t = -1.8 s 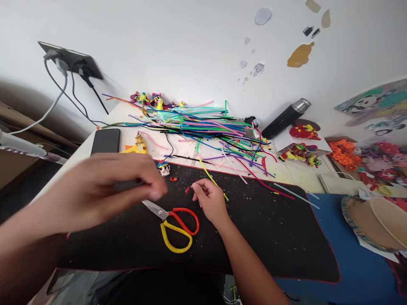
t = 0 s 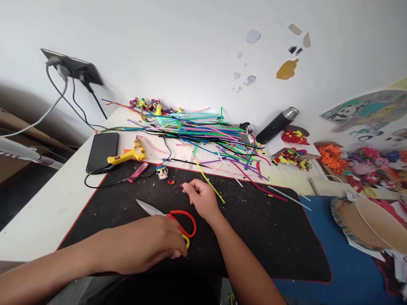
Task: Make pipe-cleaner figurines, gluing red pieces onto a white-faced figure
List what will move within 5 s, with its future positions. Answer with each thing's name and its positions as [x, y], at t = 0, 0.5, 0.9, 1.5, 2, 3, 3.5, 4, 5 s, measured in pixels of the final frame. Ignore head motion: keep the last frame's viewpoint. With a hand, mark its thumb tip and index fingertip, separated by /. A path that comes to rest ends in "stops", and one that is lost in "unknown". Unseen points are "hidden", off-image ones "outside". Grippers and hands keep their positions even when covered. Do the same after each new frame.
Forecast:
right hand: [184, 183]/[185, 194] [190, 177]/[188, 192] [193, 178]/[195, 195] [279, 175]/[278, 191] [297, 194]/[294, 206] [285, 197]/[265, 201] [248, 200]/[228, 195] [213, 198]/[211, 203] [193, 203]/[188, 208]

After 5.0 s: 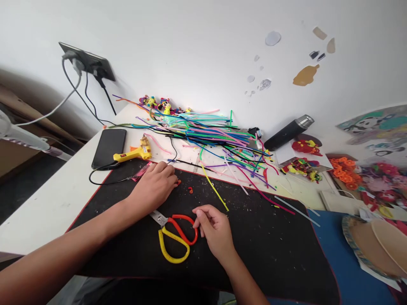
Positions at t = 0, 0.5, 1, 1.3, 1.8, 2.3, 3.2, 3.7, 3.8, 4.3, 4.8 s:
small red pipe-cleaner curl: [178, 182] [181, 182] [196, 206] stops
left hand: [176, 181]/[176, 182] [180, 184]/[179, 186] [188, 210]/[194, 208] [189, 212]/[193, 211] [190, 205]/[195, 207] [194, 206]/[194, 208] [193, 205]/[190, 210] [194, 205]/[191, 210] [194, 204]/[191, 210] [195, 204]/[191, 209] [199, 206]/[192, 211]
right hand: [196, 209]/[191, 213] [197, 209]/[191, 213] [201, 202]/[195, 208] [198, 203]/[195, 209] [200, 203]/[198, 209] [201, 201]/[199, 209] [199, 204]/[196, 209] stops

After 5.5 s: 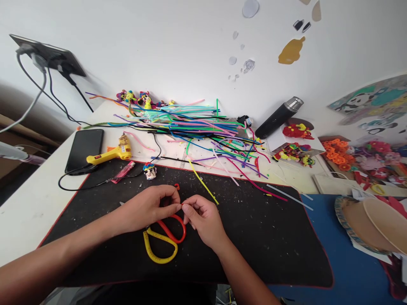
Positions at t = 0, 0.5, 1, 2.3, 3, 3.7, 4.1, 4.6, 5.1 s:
small red pipe-cleaner curl: [182, 205] [182, 205] [182, 205] [187, 196] [190, 165] [191, 167] stops
yellow hot glue gun: [114, 152] [114, 152] [112, 148] [89, 150] [116, 156] [134, 157] [137, 157] [138, 157] [141, 159]
left hand: [182, 205]/[176, 210] [137, 160]/[136, 155] [117, 156]/[116, 149] [141, 160]/[134, 181] [151, 166]/[153, 181] [159, 171]/[151, 187] [159, 172]/[148, 189] [158, 172]/[147, 190] [159, 174]/[145, 193]
right hand: [182, 204]/[181, 209] [185, 201]/[185, 208] [186, 202]/[184, 209] [190, 194]/[189, 200] [194, 162]/[194, 169] [194, 165]/[193, 170] stops

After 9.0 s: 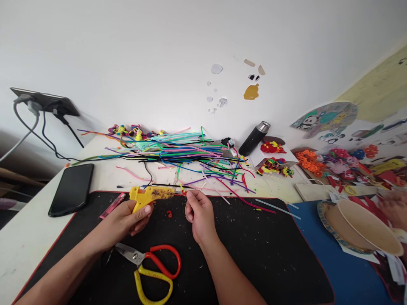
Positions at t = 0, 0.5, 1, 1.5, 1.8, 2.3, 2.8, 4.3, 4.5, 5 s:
small red pipe-cleaner curl: [184, 193] [185, 193] [184, 193] [184, 194] [184, 194] [184, 193] [185, 193] [183, 197] [181, 198] [173, 201]
yellow hot glue gun: [145, 196] [146, 197] [145, 196] [144, 196] [144, 196] [145, 197] [125, 182] [112, 185] stops
left hand: [154, 205]/[138, 228] [155, 206]/[139, 229] [154, 206]/[137, 228] [154, 206]/[137, 229] [155, 207]/[137, 229] [154, 206]/[137, 229] [140, 190]/[124, 211] [149, 198]/[145, 190] [149, 199]/[145, 195] [149, 200]/[149, 195]
right hand: [188, 191]/[187, 197] [188, 190]/[187, 198] [188, 191]/[186, 198] [187, 191]/[186, 198] [188, 191]/[187, 199] [188, 191]/[187, 198] [189, 191]/[188, 198] [185, 194]/[184, 200] [184, 195]/[184, 201] [176, 198]/[176, 204]

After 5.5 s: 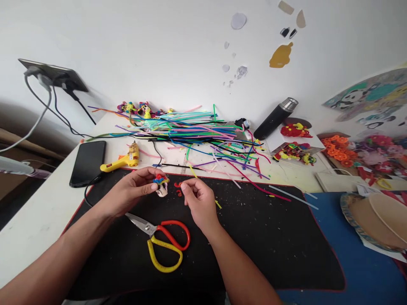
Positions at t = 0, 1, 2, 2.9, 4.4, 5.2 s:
white-faced pipe-cleaner figure: [162, 185] [166, 189] stops
left hand: [160, 185]/[163, 177] [167, 191]/[168, 182] stops

